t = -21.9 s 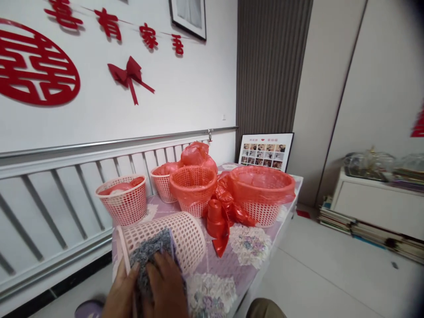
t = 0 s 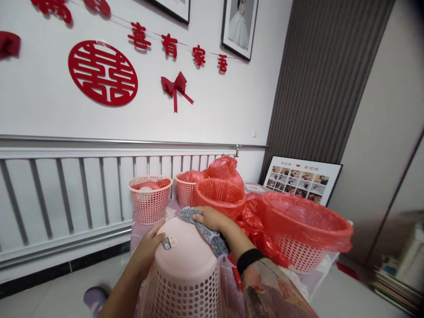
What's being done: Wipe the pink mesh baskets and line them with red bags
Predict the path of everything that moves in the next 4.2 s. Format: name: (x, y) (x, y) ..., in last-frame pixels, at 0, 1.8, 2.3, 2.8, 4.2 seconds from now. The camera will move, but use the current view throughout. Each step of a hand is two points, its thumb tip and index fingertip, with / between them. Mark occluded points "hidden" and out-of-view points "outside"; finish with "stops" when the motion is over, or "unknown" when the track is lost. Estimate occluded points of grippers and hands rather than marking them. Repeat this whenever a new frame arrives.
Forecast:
pink mesh basket with a label on its base: (184, 269) (182, 269) (185, 258) (185, 257) (189, 263)
fluffy gray cleaning cloth: (204, 230) hidden (162, 257) hidden (186, 230)
right hand: (193, 217)/(189, 215) (199, 261)/(195, 248) (198, 262)/(193, 252) (198, 264)/(193, 252) (195, 270)/(213, 241)

